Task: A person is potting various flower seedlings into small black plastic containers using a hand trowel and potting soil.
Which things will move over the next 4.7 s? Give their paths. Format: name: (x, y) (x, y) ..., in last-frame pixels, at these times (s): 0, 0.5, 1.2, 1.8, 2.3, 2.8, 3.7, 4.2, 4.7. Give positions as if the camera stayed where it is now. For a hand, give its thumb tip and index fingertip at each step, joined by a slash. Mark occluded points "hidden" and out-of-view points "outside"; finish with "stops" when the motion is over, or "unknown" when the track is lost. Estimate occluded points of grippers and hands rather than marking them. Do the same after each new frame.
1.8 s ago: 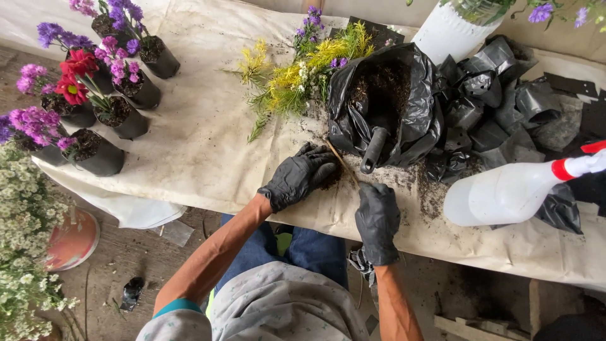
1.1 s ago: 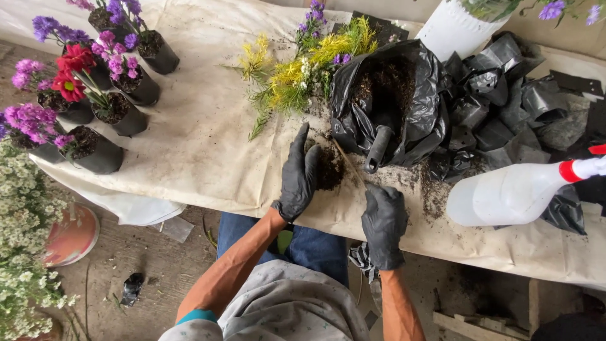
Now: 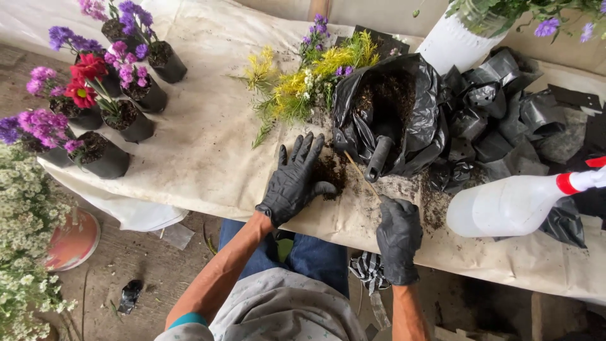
small black plastic pot: hidden hidden hidden (438, 187) (326, 207) (289, 193) (303, 180) (315, 191) (316, 199)
left hand: (337, 190)/(323, 137) (308, 166)/(303, 149) (308, 164)/(311, 155) (304, 166)/(303, 147) (311, 216)/(304, 188) (281, 199)/(279, 180) (295, 202)/(293, 172) (294, 185)/(279, 155) (299, 182)/(308, 167)
right hand: (381, 205)/(379, 198) (394, 203)/(400, 195) (459, 149)/(458, 144) (458, 203)/(459, 202) (344, 206)/(343, 202) (295, 211)/(322, 185) (307, 203)/(301, 193) (303, 196)/(302, 179) (304, 195)/(301, 180)

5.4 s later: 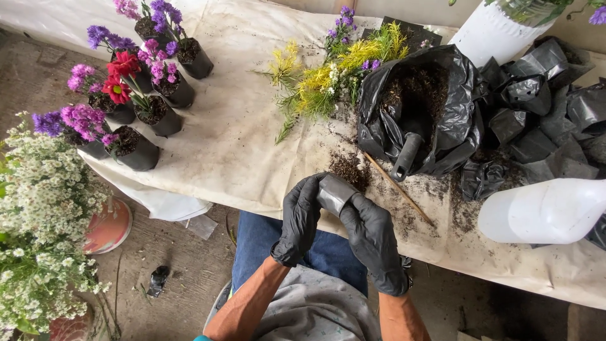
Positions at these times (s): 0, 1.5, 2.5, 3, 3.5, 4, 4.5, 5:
small black plastic pot: (335, 194) (309, 184) (311, 175) (312, 175) (312, 175) (309, 176) stops
black hand trowel: (413, 141) (428, 137) (447, 124) (459, 91) (488, 113) (467, 134) (474, 144) (459, 142)
left hand: (317, 172)/(327, 168) (293, 169)/(306, 169) (324, 184)/(298, 158) (305, 159)/(317, 156) (291, 162)/(310, 155) stops
right hand: (331, 199)/(329, 188) (415, 159)/(421, 144) (450, 133)/(456, 115) (477, 69)/(469, 91) (483, 112)/(498, 118) (465, 123)/(472, 129) (489, 133)/(489, 135) (464, 156)/(472, 138)

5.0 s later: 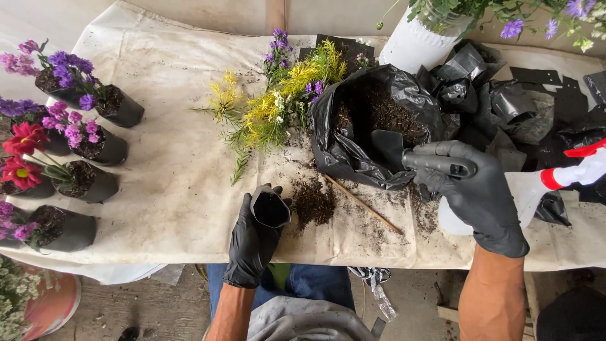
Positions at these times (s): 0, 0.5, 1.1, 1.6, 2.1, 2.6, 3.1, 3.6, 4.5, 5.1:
small black plastic pot: (270, 211) (268, 211) (268, 203) (283, 178) (286, 163) (286, 167) (283, 171) (291, 174) (288, 181) (287, 171)
black hand trowel: (408, 158) (414, 165) (392, 161) (397, 159) (405, 155) (419, 165) (364, 187) (333, 171) (399, 140) (402, 154)
left hand: (248, 196)/(268, 187) (247, 196)/(265, 186) (250, 190)/(266, 181) (260, 166)/(274, 160) (264, 161)/(274, 148) (260, 162)/(275, 151) (267, 165)/(278, 157) (271, 166)/(287, 155) (273, 165)/(289, 159) (269, 164)/(283, 153)
right hand: (416, 174)/(418, 154) (404, 178)/(404, 167) (384, 162)/(382, 157) (383, 156)/(395, 151) (388, 157)/(410, 152) (419, 166)/(429, 156) (373, 193)/(379, 184) (340, 170)/(341, 161) (394, 144)/(400, 131) (403, 153)/(407, 145)

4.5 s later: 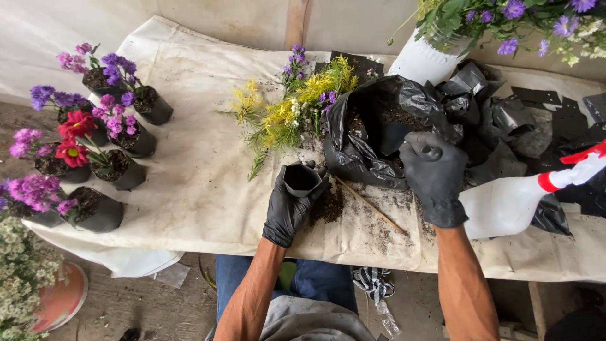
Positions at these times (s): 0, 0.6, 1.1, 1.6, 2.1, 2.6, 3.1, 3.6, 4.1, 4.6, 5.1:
small black plastic pot: (300, 181) (300, 172) (303, 176) (301, 175) (300, 177) (300, 178) (298, 174) (295, 177) (289, 195) (286, 191) (283, 194)
black hand trowel: (404, 144) (407, 156) (413, 162) (406, 173) (361, 173) (345, 178) (398, 153) stops
left hand: (287, 166)/(302, 161) (283, 164)/(296, 155) (285, 163)/(297, 158) (281, 168)/(293, 159) (284, 165)/(293, 158) (286, 167)/(299, 160) (280, 167)/(300, 158) (280, 163)/(303, 156) (293, 186)/(275, 171) (281, 184)/(274, 170) (275, 186)/(271, 178)
right hand: (400, 149)/(406, 136) (408, 155)/(411, 148) (421, 158)/(427, 148) (421, 176)/(414, 180) (367, 168)/(368, 165) (346, 171)/(345, 168) (414, 149)/(480, 130) (305, 188)/(302, 179) (311, 198)/(294, 187) (310, 196)/(293, 187) (302, 196)/(296, 193)

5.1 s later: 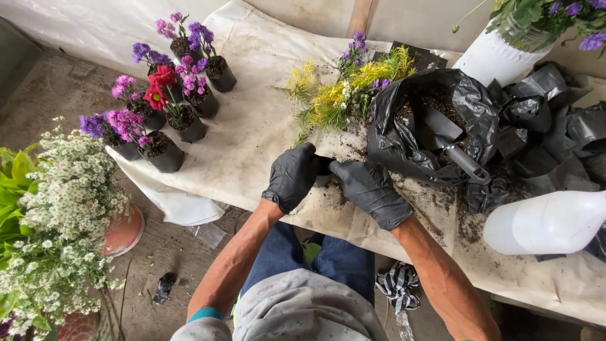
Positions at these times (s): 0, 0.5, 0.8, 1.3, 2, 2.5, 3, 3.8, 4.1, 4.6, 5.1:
black hand trowel: (448, 145) (448, 145) (448, 145) (448, 145) (448, 145) (448, 145) (450, 143) (410, 237) (393, 228) (391, 225) (388, 193)
left hand: (317, 160)/(314, 153) (321, 157)/(314, 156) (317, 160)/(309, 160) (316, 154)/(310, 152) (318, 153)/(311, 154) (325, 158)/(322, 152) (361, 217)/(359, 188) (359, 182)/(362, 160) (361, 175)/(366, 160) (354, 184)/(364, 166) (335, 178)/(301, 134)
right hand: (341, 175)/(335, 172) (334, 180)/(327, 173) (332, 176)/(328, 170) (325, 181)/(327, 177) (392, 213)/(405, 195) (416, 215)/(417, 210) (468, 165)/(493, 163) (409, 253)/(415, 249) (392, 243)/(401, 238) (400, 239)/(403, 231) (408, 198)/(406, 191)

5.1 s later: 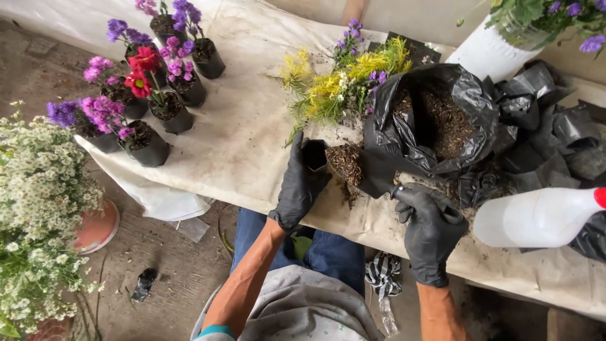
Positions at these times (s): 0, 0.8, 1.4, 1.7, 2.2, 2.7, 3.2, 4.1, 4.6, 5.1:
small black plastic pot: (314, 158) (315, 156) (319, 155) (321, 157) stops
black hand trowel: (391, 190) (360, 150) (409, 145) (497, 150) (471, 155) (451, 161) (452, 164) (419, 176) (383, 168) (368, 156)
left hand: (333, 174)/(297, 127) (335, 171)/(307, 126) (337, 176)/(310, 134) (318, 146)/(324, 123) (328, 152)/(342, 152) (331, 145)/(339, 138) (335, 171)/(307, 117) (336, 172)/(321, 124) (337, 174)/(322, 125) (337, 168)/(319, 120)
right hand: (412, 196)/(409, 189) (368, 137)/(380, 138) (429, 125)/(425, 129) (519, 149)/(504, 151) (491, 140)/(482, 149) (457, 156)/(456, 159) (472, 164)/(474, 158) (442, 178)/(441, 176) (397, 153)/(400, 152) (372, 144)/(379, 149)

